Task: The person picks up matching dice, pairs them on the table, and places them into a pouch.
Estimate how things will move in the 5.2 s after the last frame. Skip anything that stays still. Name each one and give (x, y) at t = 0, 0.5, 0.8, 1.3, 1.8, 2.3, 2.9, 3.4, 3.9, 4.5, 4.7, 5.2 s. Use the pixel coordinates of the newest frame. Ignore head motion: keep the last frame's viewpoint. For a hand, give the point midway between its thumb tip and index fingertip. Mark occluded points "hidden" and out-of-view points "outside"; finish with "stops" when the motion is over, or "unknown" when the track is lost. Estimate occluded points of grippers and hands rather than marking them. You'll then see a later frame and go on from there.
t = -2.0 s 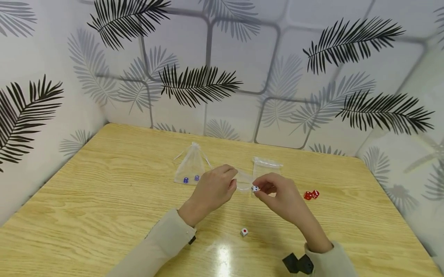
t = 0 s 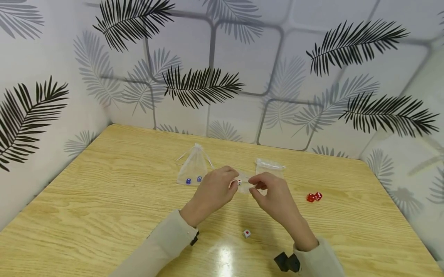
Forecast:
white die: (247, 234) (247, 234) (247, 234) (247, 234) (246, 233) (248, 230) (250, 220) (252, 197) (247, 183) (241, 183) stops
right hand: (249, 182) (250, 192) (248, 205) (244, 220) (246, 227) (248, 225) (249, 215) (249, 193) (246, 179) (247, 180) (248, 180) (250, 176)

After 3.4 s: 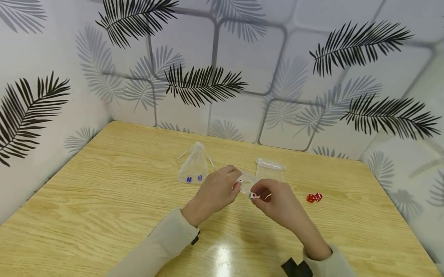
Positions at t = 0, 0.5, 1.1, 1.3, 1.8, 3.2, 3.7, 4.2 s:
white die: (253, 196) (248, 182) (243, 183) (241, 183) (242, 184) hidden hidden hidden
sheer white drawstring pouch: (246, 182) (243, 182) (245, 182) (246, 182) (249, 183) (239, 181) (237, 182) (241, 186)
left hand: (239, 177) (239, 176) (239, 175) (240, 175) (240, 175) (224, 170) (217, 166) (208, 163)
right hand: (250, 192) (248, 178) (248, 180) (249, 180) (251, 176) (260, 174) (266, 172) (275, 171)

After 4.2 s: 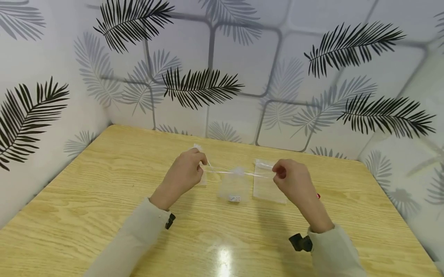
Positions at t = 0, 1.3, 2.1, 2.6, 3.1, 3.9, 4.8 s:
sheer white drawstring pouch: (235, 186) (229, 170) (232, 170) (231, 170) (230, 164) stops
left hand: (205, 165) (203, 156) (219, 173) (217, 176) (228, 174) (257, 172) (261, 189)
right hand: (272, 172) (261, 161) (243, 176) (246, 178) (258, 182) (289, 192) (303, 191)

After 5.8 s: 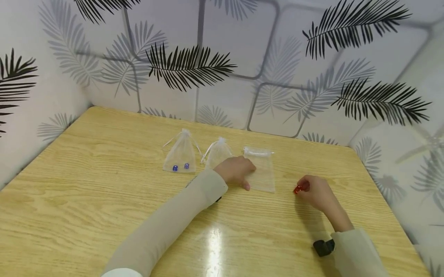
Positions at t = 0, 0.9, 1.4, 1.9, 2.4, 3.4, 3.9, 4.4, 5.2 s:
red die: (297, 189) (274, 202) (260, 212) (252, 221) stops
red die: (305, 185) (305, 185) (305, 185) (305, 185) (305, 185) (305, 185) (310, 183) (309, 185) (283, 205)
right hand: (293, 185) (270, 197) (258, 207) (251, 216) (252, 216) (290, 182) (300, 177) (302, 182) (276, 200)

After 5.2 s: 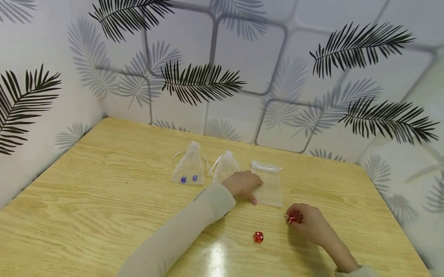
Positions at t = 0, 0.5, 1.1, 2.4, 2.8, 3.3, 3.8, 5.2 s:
sheer white drawstring pouch: (268, 184) (268, 184) (268, 184) (266, 191) (266, 187) (263, 189) (258, 192) (255, 198)
red die: (291, 219) (279, 233) (277, 237) stops
left hand: (257, 188) (258, 188) (258, 188) (252, 182) (253, 179) (250, 186) (245, 188) (240, 193)
right hand: (284, 214) (273, 227) (271, 231) (273, 229) (280, 217) (279, 199) (273, 181) (263, 172)

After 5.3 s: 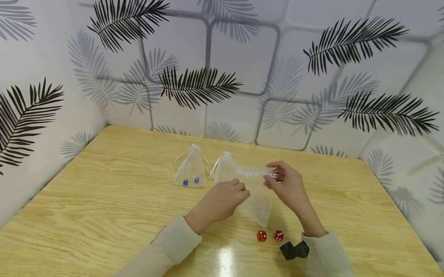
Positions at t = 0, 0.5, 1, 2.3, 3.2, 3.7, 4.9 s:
sheer white drawstring pouch: (255, 196) (255, 192) (252, 188) (249, 188) (250, 182) stops
left hand: (240, 191) (242, 182) (237, 165) (241, 169) (240, 177) (237, 175) (241, 179)
right hand: (263, 170) (266, 166) (263, 165) (257, 171) (257, 172) (250, 177) (249, 176)

